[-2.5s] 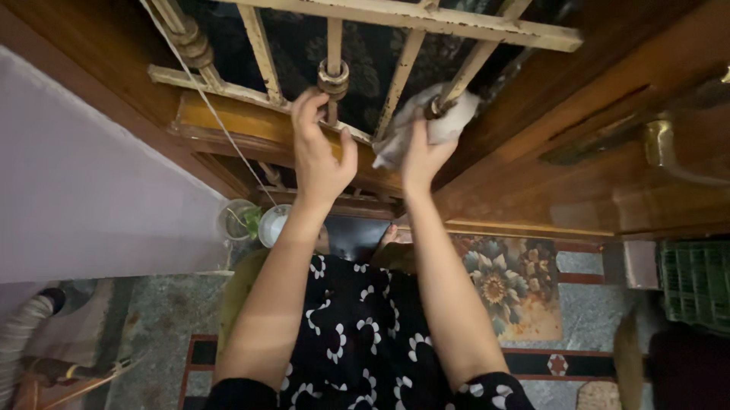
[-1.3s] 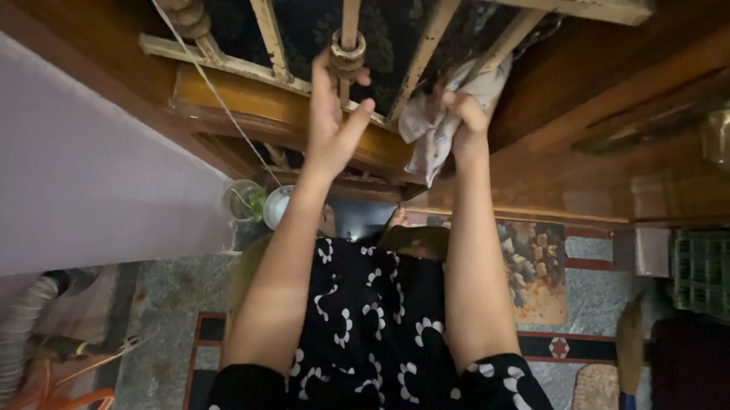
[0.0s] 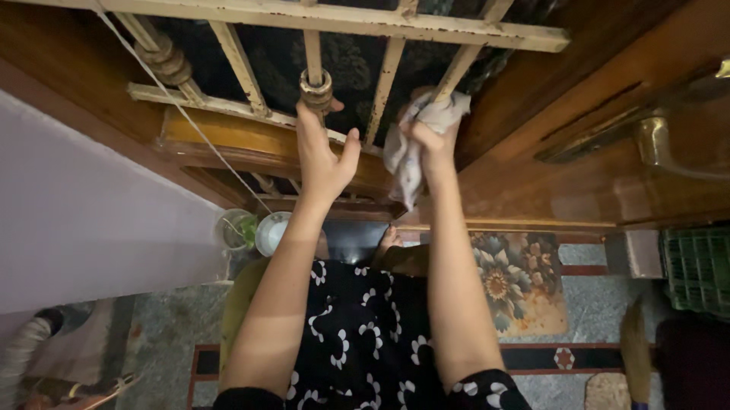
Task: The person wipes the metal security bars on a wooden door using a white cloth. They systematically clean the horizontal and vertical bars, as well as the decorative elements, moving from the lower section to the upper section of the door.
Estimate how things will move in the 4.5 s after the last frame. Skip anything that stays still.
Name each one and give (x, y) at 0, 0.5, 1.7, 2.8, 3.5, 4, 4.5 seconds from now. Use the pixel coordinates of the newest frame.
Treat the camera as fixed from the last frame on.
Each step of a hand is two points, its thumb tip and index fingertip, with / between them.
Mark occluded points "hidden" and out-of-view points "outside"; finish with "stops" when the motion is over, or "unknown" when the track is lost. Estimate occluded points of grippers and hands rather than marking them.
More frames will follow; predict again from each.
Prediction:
white cloth: (417, 134) (414, 134) (415, 136) (407, 137) (405, 136) (405, 139) (401, 148)
right hand: (411, 127)/(418, 101) (411, 118)/(421, 106) (417, 131)/(428, 94) (439, 123)/(425, 118) (439, 119)/(413, 127) (433, 108)/(423, 113) (411, 99)/(418, 101)

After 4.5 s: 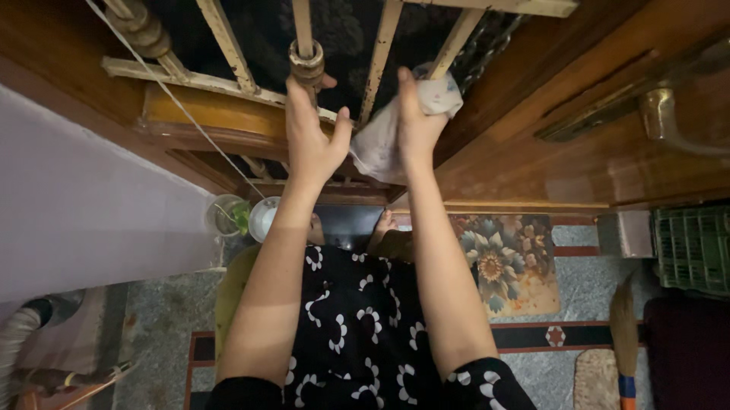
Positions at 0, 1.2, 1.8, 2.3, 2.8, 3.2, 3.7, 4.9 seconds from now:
white cloth: (394, 128) (405, 127) (419, 106) (399, 128) (404, 129) (405, 129) (415, 131) (390, 104)
right hand: (404, 74)/(411, 76) (404, 104)/(411, 85) (402, 84)/(408, 84) (402, 94)/(414, 88) (398, 99)/(412, 91) (398, 100)/(407, 93) (408, 113)/(409, 93) (355, 117)/(385, 103)

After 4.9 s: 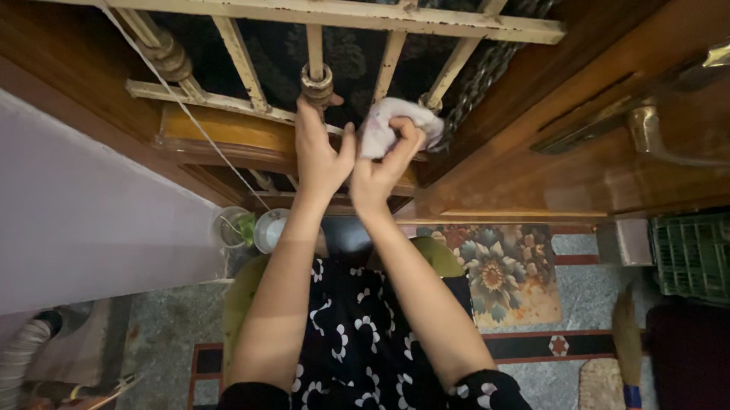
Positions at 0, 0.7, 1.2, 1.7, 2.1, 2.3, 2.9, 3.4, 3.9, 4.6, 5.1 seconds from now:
white cloth: (397, 121) (379, 122) (370, 141) (323, 148) (320, 152) (307, 145) (237, 138) (330, 158) (355, 177) (378, 171) (308, 153)
left hand: (348, 126)/(327, 93) (344, 125)/(326, 92) (343, 124)/(324, 91) (322, 170)/(293, 174) (303, 165)/(319, 152) (288, 156)/(289, 140) (203, 141)/(170, 103) (335, 157)/(330, 136) (354, 176)/(351, 154) (312, 140)/(298, 108) (320, 152)/(290, 125)
right hand: (363, 132)/(392, 120) (339, 141)/(346, 113) (346, 161)/(344, 125) (314, 152)/(327, 147) (330, 152)/(343, 139) (328, 162)/(340, 147) (341, 148)/(343, 148) (347, 147)/(344, 147) (356, 157)/(351, 152) (395, 160)/(384, 152) (325, 152)/(305, 147)

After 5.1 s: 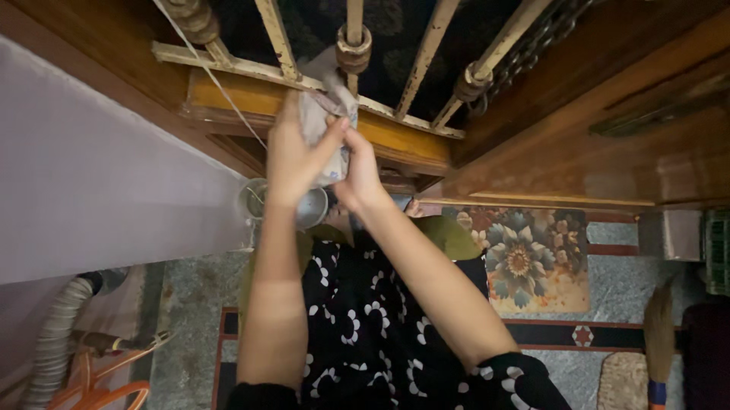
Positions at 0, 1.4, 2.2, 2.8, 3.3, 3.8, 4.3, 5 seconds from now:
white cloth: (326, 125) (377, 118) (386, 130) (414, 141) (380, 132) (313, 106) (266, 110) (362, 143)
left hand: (339, 124)/(309, 93) (374, 143)/(369, 109) (374, 145)/(376, 126) (350, 136)/(341, 94) (355, 135)/(351, 100) (328, 106)/(272, 86) (229, 83)/(222, 73) (352, 120)/(351, 104)
right hand: (344, 125)/(324, 119) (398, 115)/(375, 105) (392, 121)/(393, 117) (427, 133)/(427, 129) (390, 125)/(383, 121) (357, 102)/(327, 98) (379, 96)/(325, 95) (367, 107)/(363, 108)

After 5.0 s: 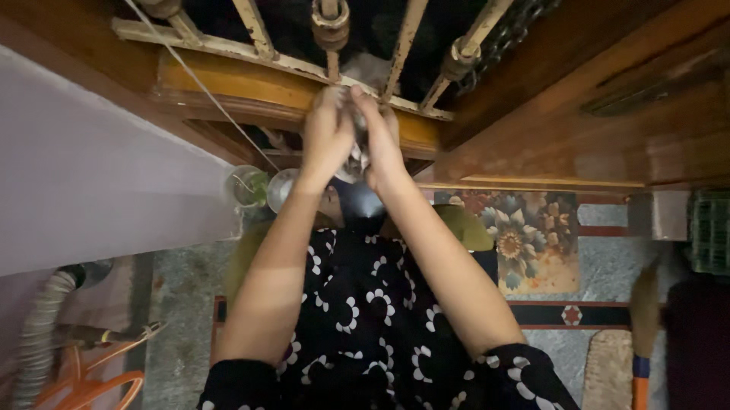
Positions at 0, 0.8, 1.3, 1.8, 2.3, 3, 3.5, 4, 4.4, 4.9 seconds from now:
white cloth: (356, 131) (390, 129) (407, 103) (392, 97) (393, 108) (381, 121) (341, 79) (343, 79) (346, 91) (345, 96)
left hand: (345, 108)/(344, 91) (386, 145)/(392, 124) (376, 132)/(377, 111) (376, 136)/(376, 123) (380, 141)/(378, 126) (364, 138)/(368, 116) (314, 95)/(316, 90) (323, 95)/(323, 90) (325, 101)/(326, 90) (329, 105)/(327, 92)
right hand: (360, 93)/(357, 95) (404, 121)/(402, 117) (399, 113)/(429, 93) (396, 116)/(410, 66) (395, 118)/(403, 91) (376, 129)/(387, 110) (337, 114)/(360, 70) (330, 105)/(362, 55) (341, 120)/(358, 71) (328, 115)/(347, 69)

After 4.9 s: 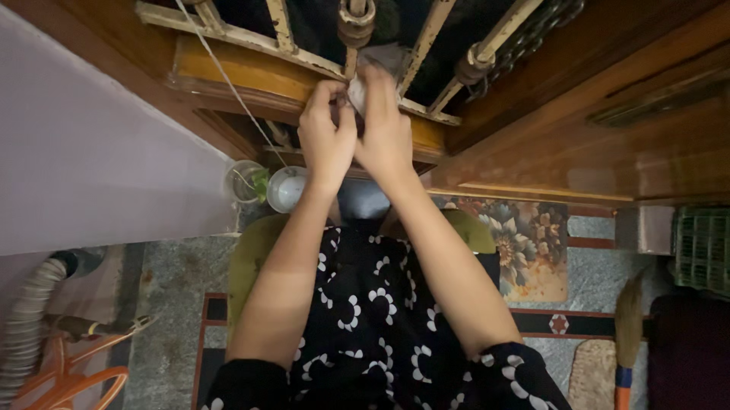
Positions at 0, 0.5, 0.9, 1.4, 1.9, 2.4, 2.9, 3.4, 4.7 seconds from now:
white cloth: (360, 91) (359, 91) (347, 90) (316, 57) (310, 69) (316, 74) (331, 82) (331, 92) (266, 52)
left hand: (344, 100)/(343, 86) (347, 102)/(343, 86) (312, 94)/(313, 84) (311, 58)/(310, 33) (335, 87)/(325, 38) (336, 77)/(334, 51) (339, 92)/(338, 66) (317, 115)/(320, 78) (283, 82)/(254, 53)
right hand: (343, 109)/(365, 63) (347, 113)/(365, 65) (306, 156)/(339, 105) (307, 155)/(338, 105) (308, 152)/(344, 100) (312, 151)/(342, 98) (313, 153)/(336, 104) (313, 156)/(317, 120) (300, 149)/(294, 129)

